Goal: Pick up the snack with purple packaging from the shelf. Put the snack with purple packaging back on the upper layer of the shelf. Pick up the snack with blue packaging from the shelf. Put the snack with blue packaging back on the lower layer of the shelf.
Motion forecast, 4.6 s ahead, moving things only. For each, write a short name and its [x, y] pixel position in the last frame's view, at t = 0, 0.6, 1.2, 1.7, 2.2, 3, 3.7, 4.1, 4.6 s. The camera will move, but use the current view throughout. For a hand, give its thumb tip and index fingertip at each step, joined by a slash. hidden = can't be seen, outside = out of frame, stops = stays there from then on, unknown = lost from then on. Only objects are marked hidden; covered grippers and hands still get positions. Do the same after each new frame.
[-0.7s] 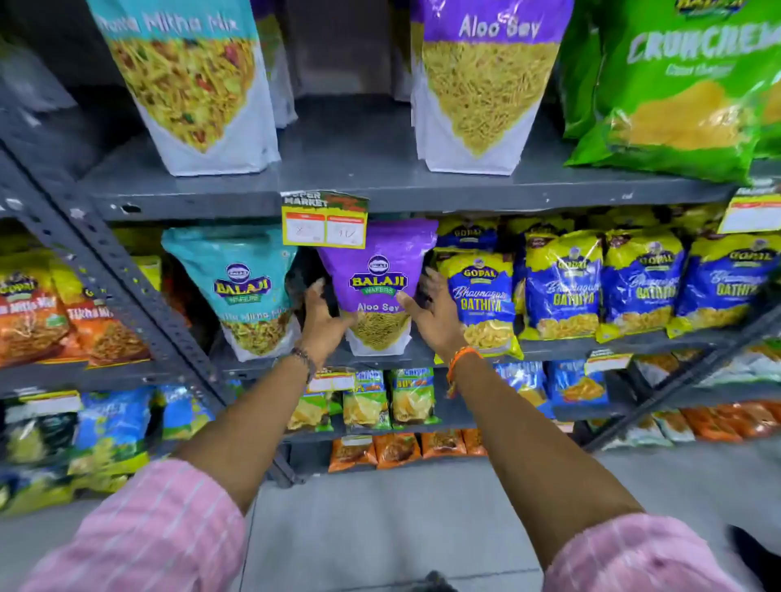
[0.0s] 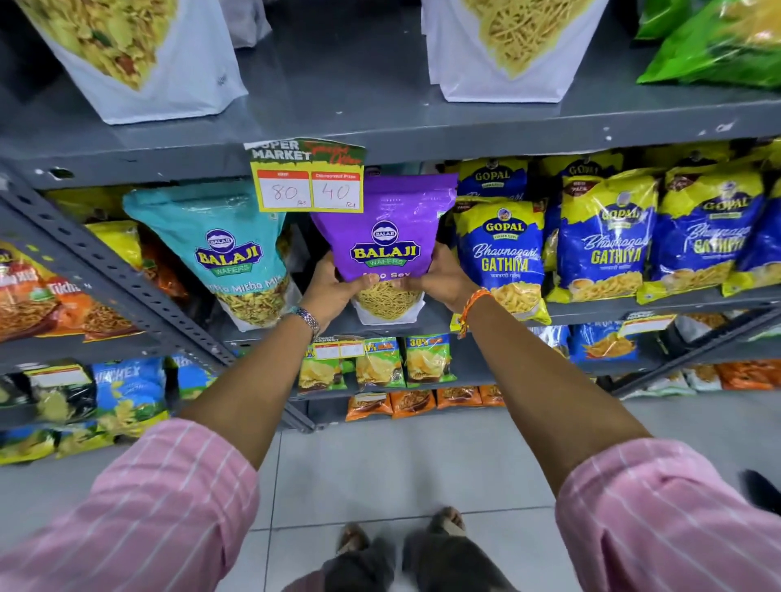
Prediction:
purple Balaji Aloo Sev pouch: [386, 254] [411, 328] outside outside outside outside stops
teal-blue Balaji Khatta Mitha Mix pouch: [134, 37] [134, 37] [134, 37] [134, 37] [134, 37] outside outside [286, 348] [380, 291]
left hand: [376, 282]/[364, 256] [393, 353]/[379, 318] outside outside outside outside outside [248, 438]/[205, 353] [362, 330]/[346, 297]
right hand: [396, 289]/[399, 255] [426, 364]/[426, 323] [364, 45]/outside outside outside outside [6, 78]/outside [306, 385]/[318, 316] [395, 312]/[408, 282]

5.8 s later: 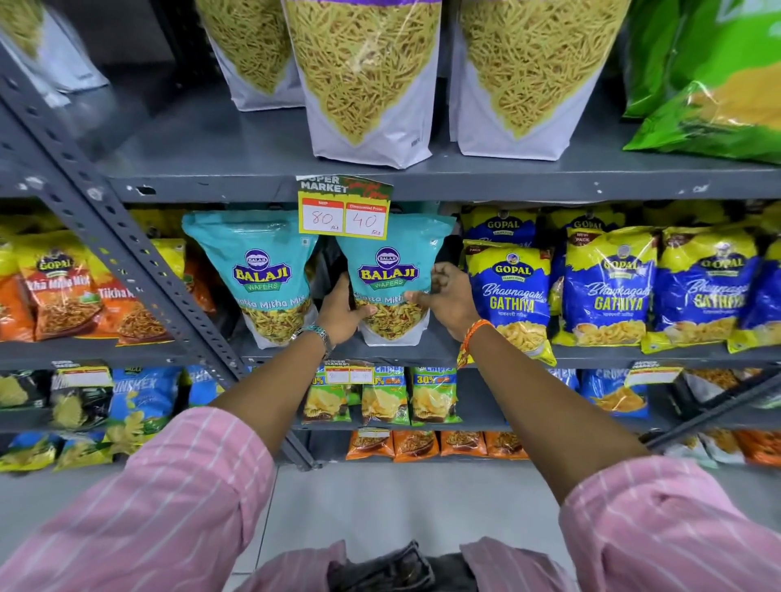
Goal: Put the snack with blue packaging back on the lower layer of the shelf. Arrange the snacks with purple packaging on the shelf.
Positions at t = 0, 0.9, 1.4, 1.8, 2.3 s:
purple Balaji Aloo Sev pouch: [366, 49] [366, 49] [377, 37] [275, 23] [271, 32]
left hand: [371, 309]/[359, 277] [305, 127]/[276, 85] [329, 73]/[312, 31] [211, 63]/[183, 27] [196, 79]/[167, 43]
right hand: [406, 300]/[423, 279] [389, 107]/[439, 66] [360, 88]/[394, 44] [235, 78]/[273, 44] outside

